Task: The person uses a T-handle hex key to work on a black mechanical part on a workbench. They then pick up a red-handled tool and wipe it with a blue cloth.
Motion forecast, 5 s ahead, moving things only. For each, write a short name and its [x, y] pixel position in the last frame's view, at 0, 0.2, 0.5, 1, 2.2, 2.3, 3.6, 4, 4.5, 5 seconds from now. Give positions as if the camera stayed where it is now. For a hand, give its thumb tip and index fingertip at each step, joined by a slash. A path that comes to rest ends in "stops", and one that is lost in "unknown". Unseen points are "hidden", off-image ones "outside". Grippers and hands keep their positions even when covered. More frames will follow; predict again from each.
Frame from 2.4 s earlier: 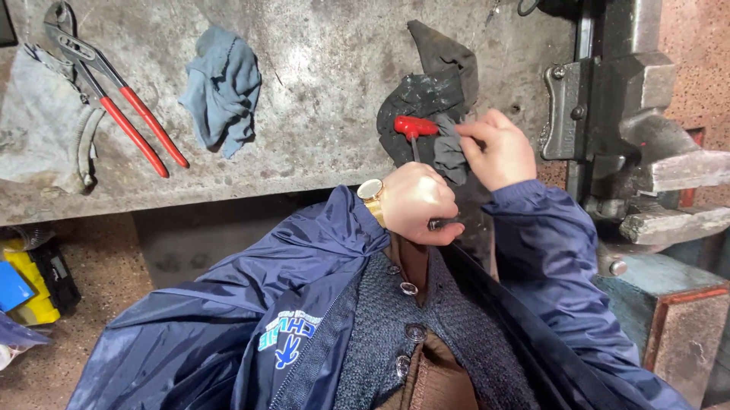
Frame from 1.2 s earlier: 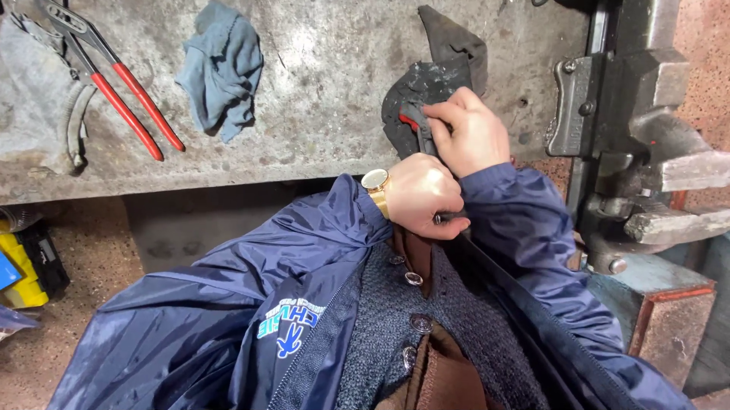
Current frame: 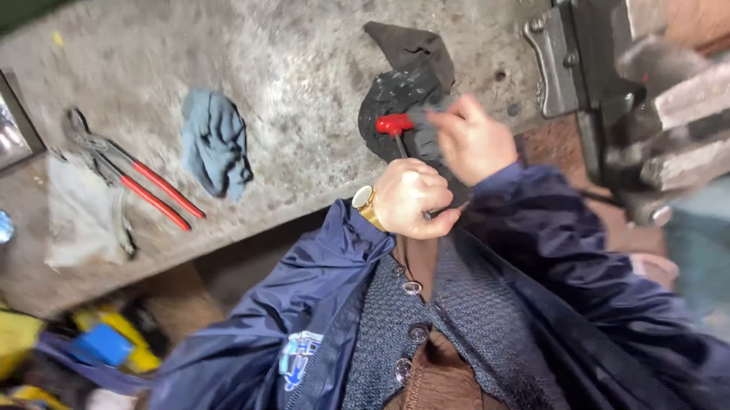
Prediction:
red T-handle hex key: [399, 138] [395, 127] [417, 117] [428, 110] [400, 111] [395, 113] [401, 113] [401, 112] [383, 112] [389, 112]
small grey cloth: [427, 134] [408, 127] [421, 120] [427, 111] [451, 130] [447, 130] [412, 107] [414, 107] [413, 117] [410, 111]
left hand: [460, 213]/[426, 209] [460, 212]/[426, 210] [419, 124]/[403, 161] outside/[406, 66] [376, 29]/[362, 77] [382, 51]/[378, 77] [387, 65]/[381, 106] [376, 61]/[385, 98] [311, 47]/[339, 87] [346, 37]/[358, 85]
right hand: [440, 125]/[428, 118] [411, 125]/[397, 116] [432, 123]/[424, 115] [412, 123]/[411, 101] [479, 125]/[486, 132] [462, 133]/[474, 142] [421, 111]/[413, 102] [416, 108]/[418, 103] [421, 122]/[417, 110] [421, 113]/[411, 102]

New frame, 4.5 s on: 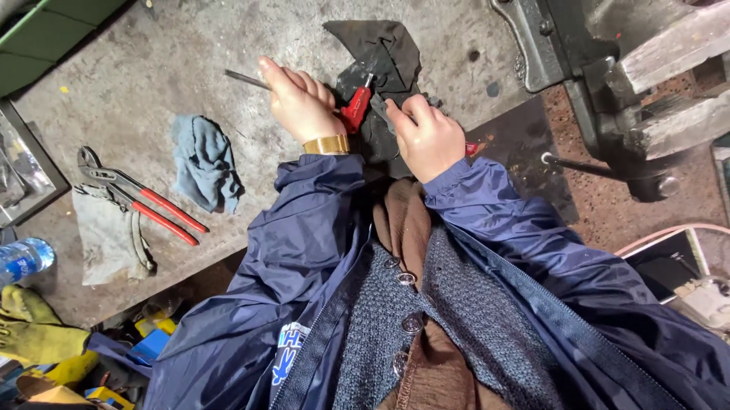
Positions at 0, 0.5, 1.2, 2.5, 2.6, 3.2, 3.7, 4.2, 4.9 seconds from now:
red T-handle hex key: [346, 113] [350, 112] [352, 111] [359, 106] stops
small grey cloth: [386, 112] [381, 106] [382, 104] [379, 103] [376, 96] [374, 94] [384, 104] [376, 97] [377, 100]
left hand: [262, 62]/[297, 96] [291, 48]/[316, 90] [284, 48]/[311, 79] [303, 45]/[329, 85] [302, 47]/[326, 82] [298, 49]/[322, 86] [296, 49]/[322, 87] [301, 50]/[331, 87] [308, 51]/[331, 73]
right hand: [395, 116]/[387, 104] [393, 106]/[380, 97] [394, 111]/[384, 104] [389, 107]/[380, 97] [381, 100]/[373, 92] [381, 100]/[372, 89] [395, 111]/[385, 100] [383, 101]/[375, 91] [387, 104]/[379, 95]

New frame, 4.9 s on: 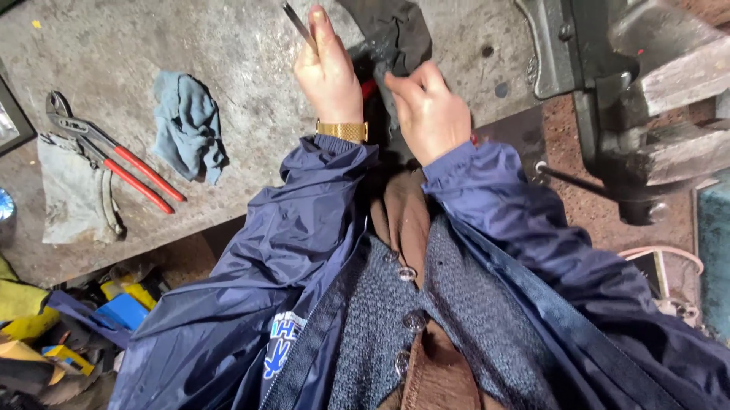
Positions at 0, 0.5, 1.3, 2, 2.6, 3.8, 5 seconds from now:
red T-handle hex key: [366, 89] [368, 90] [371, 92] [372, 93] [349, 101] [321, 95] [321, 93]
small grey cloth: [384, 84] [381, 79] [393, 96] [388, 86] [408, 104] [378, 97] [369, 102]
left hand: [317, 19]/[339, 48] [317, 20]/[333, 64] [318, 21]/[339, 70] [320, 24]/[340, 68] [296, 18]/[309, 63] [256, 36]/[262, 69] [217, 35]/[235, 69]
right hand: [394, 90]/[387, 79] [390, 84]/[382, 70] [402, 99]/[395, 88] [402, 93]/[390, 81] [419, 105]/[413, 94] [379, 88]/[381, 92] [373, 93]/[371, 93]

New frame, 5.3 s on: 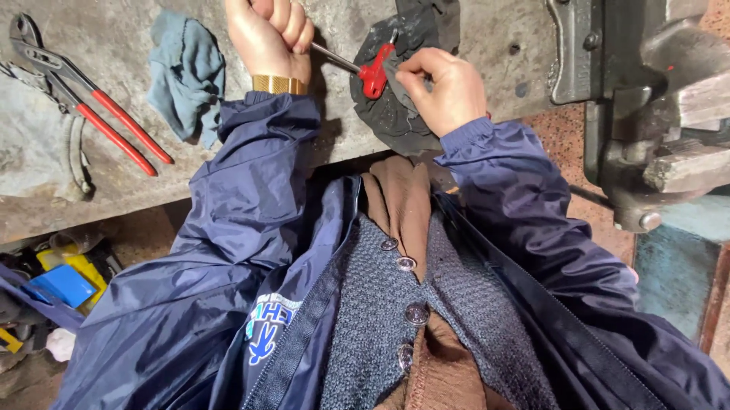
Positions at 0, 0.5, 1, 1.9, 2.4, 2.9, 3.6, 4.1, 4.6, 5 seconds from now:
red T-handle hex key: [349, 65] [350, 65] [351, 65] [352, 67] [351, 67] [351, 68] [366, 86] [360, 78] [359, 84] [351, 79]
small grey cloth: [398, 77] [399, 76] [400, 82] [402, 73] [397, 90] [393, 87] [380, 75] [385, 78] [378, 75] [389, 89]
left hand: outside/[258, 24] outside/[258, 23] outside/[259, 21] outside/[258, 27] outside/[257, 27] outside/[255, 29] [306, 4]/[335, 65] outside/[316, 53] outside/[318, 54] outside/[315, 54]
right hand: [403, 72]/[404, 77] [404, 71]/[405, 76] [403, 77]/[405, 80] [405, 65]/[412, 72] [394, 80]/[403, 86] [393, 78]/[402, 85] [392, 78]/[392, 80] [398, 77]/[395, 76] [383, 73]/[384, 74] [397, 108]/[394, 100]

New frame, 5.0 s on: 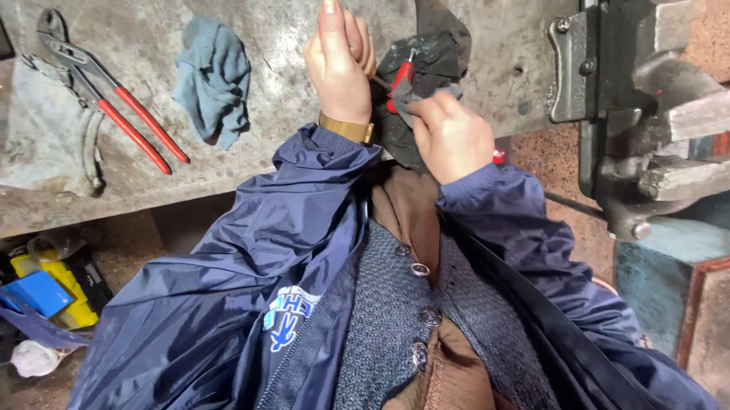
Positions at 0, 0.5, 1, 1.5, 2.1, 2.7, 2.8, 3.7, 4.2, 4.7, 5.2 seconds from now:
red T-handle hex key: [384, 84] [385, 90] [380, 100] [381, 100] [382, 101] [385, 102] [384, 100] [414, 107] [386, 114] [375, 112] [375, 113]
small grey cloth: [408, 99] [400, 97] [398, 99] [416, 98] [399, 98] [411, 107] [412, 104] [454, 117] [462, 105] [457, 85] [432, 94]
left hand: [329, 5]/[352, 60] [325, 9]/[349, 59] [325, 12]/[352, 62] [321, 15]/[354, 61] [328, 11]/[355, 63] [332, 17]/[356, 69] [328, 17]/[356, 66] [368, 133]/[373, 161] [368, 142]/[356, 155] [356, 132]/[344, 147] [356, 130]/[346, 144]
right hand: [415, 117]/[412, 110] [405, 109]/[411, 106] [406, 110]/[413, 108] [421, 106]/[423, 103] [408, 106]/[415, 102] [417, 112]/[407, 99] [417, 116]/[406, 103] [481, 122]/[481, 103] [494, 107]/[496, 92] [458, 107]/[453, 95] [423, 119]/[421, 114]

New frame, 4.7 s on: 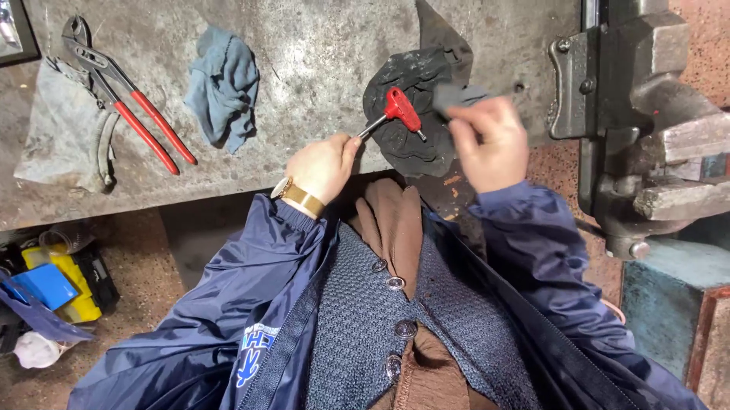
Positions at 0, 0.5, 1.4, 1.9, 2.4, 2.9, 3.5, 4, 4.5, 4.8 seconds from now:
red T-handle hex key: [378, 123] [377, 124] [377, 121] [377, 122] [385, 121] [388, 117] stops
small grey cloth: [456, 100] [433, 107] [420, 93] [419, 95] [411, 89] [397, 94] [401, 99] [393, 87] [413, 95] [426, 99]
left hand: [358, 142]/[347, 155] [358, 140]/[348, 153] [360, 137]/[347, 157] [361, 136]/[348, 158] [360, 136]/[368, 143] [363, 135]/[372, 145] [366, 130]/[366, 142] [365, 132]/[371, 137] stops
right hand: [457, 121]/[452, 110] [424, 131]/[421, 127] [409, 95]/[405, 95] [409, 116]/[407, 115] [398, 109]/[402, 111] [407, 110]/[410, 108] [415, 120]/[418, 116] [408, 107]/[413, 103] stops

